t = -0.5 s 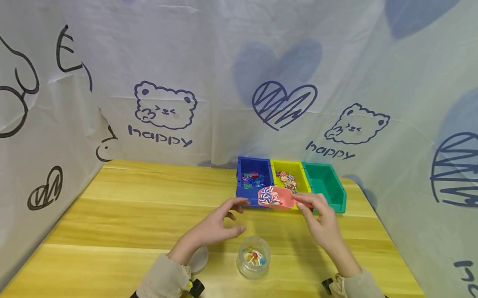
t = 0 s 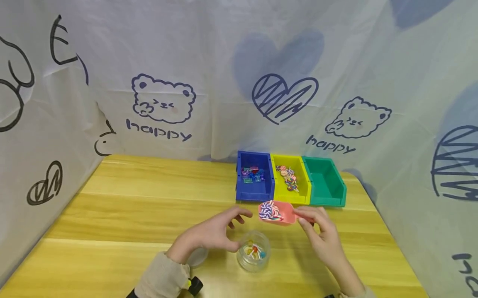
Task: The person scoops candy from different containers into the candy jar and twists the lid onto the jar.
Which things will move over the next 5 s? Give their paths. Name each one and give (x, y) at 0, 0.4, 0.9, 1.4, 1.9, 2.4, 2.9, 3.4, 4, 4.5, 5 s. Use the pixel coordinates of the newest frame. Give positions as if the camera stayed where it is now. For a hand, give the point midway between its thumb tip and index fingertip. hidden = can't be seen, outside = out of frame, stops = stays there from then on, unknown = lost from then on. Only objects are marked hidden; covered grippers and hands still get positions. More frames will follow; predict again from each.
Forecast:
pink plastic scoop: (279, 213) (279, 225) (275, 236) (274, 238) (272, 240) (269, 240) stops
bunch of swirl lollipops: (270, 212) (270, 224) (266, 235) (265, 239) (264, 242) (261, 243) (258, 245) (258, 245) (253, 249) stops
left hand: (246, 224) (245, 239) stops
right hand: (293, 211) (293, 223) (289, 231) (286, 233) (283, 235) (280, 234) (278, 233) (277, 232) (273, 233) (271, 233) (276, 232)

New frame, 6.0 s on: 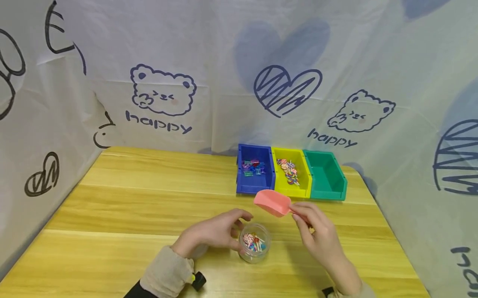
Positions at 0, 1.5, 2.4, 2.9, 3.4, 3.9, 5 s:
pink plastic scoop: (274, 203) (273, 173) (258, 178) (254, 180) (251, 177) (250, 174) (248, 168)
left hand: (247, 229) (240, 162) stops
right hand: (287, 208) (278, 178) (262, 174) (256, 175) (252, 173) (250, 170) (250, 165)

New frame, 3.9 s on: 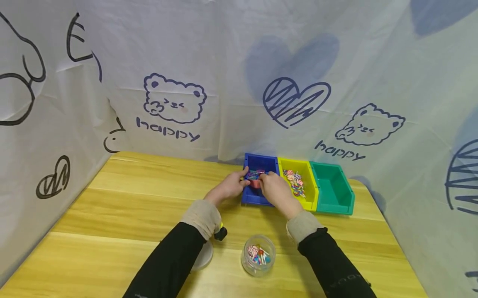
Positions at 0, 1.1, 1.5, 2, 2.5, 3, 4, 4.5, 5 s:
pink plastic scoop: (256, 183) (254, 176) (255, 174) (254, 174) (254, 174) (254, 173) (256, 169) stops
right hand: (257, 179) (256, 174) (256, 173) (256, 173) (257, 176) (256, 175) (262, 167) (261, 165) (266, 167)

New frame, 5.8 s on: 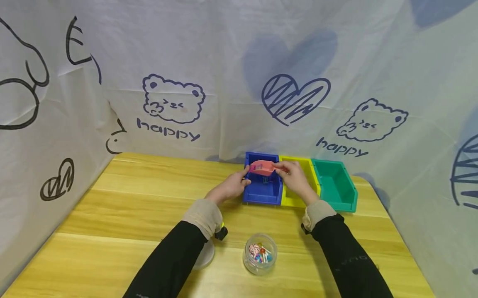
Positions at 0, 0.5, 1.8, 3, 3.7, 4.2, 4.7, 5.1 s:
pink plastic scoop: (263, 168) (266, 167) (277, 186) (277, 230) (276, 241) (274, 243) stops
bunch of translucent gummy candies: (256, 168) (260, 166) (273, 189) (274, 233) (273, 245) (272, 246) (260, 250) (257, 252)
left hand: (248, 171) (248, 170) (249, 189) (257, 231) (256, 245) stops
right hand: (271, 167) (275, 166) (290, 188) (291, 228) (290, 236) (287, 239) (285, 240) (284, 240)

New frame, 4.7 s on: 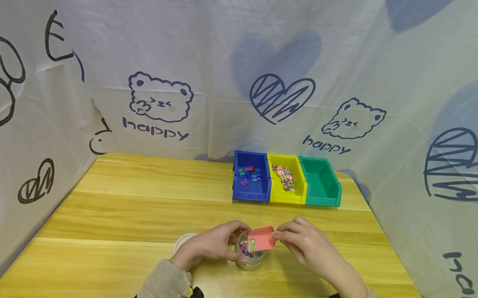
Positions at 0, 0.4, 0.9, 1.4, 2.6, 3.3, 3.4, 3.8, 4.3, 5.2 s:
pink plastic scoop: (262, 238) (261, 239) (265, 238) (270, 226) (295, 199) (325, 187) (327, 187) (330, 185) (325, 189) (319, 191)
left hand: (246, 241) (246, 241) (246, 241) (246, 241) (241, 173) (237, 170) stops
right hand: (274, 235) (273, 235) (278, 234) (285, 227) (305, 206) (330, 193) (333, 192) (337, 186) (326, 183) (319, 185)

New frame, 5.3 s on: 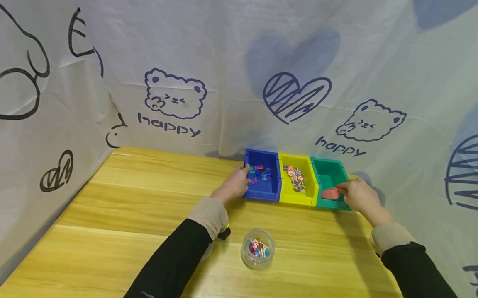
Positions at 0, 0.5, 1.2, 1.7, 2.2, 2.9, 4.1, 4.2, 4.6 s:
pink plastic scoop: (332, 194) (330, 190) (327, 183) (325, 178) (325, 177) (325, 176) (326, 174) stops
right hand: (331, 187) (328, 185) (327, 180) (325, 177) (325, 177) (326, 178) (328, 171) (329, 170) (333, 172)

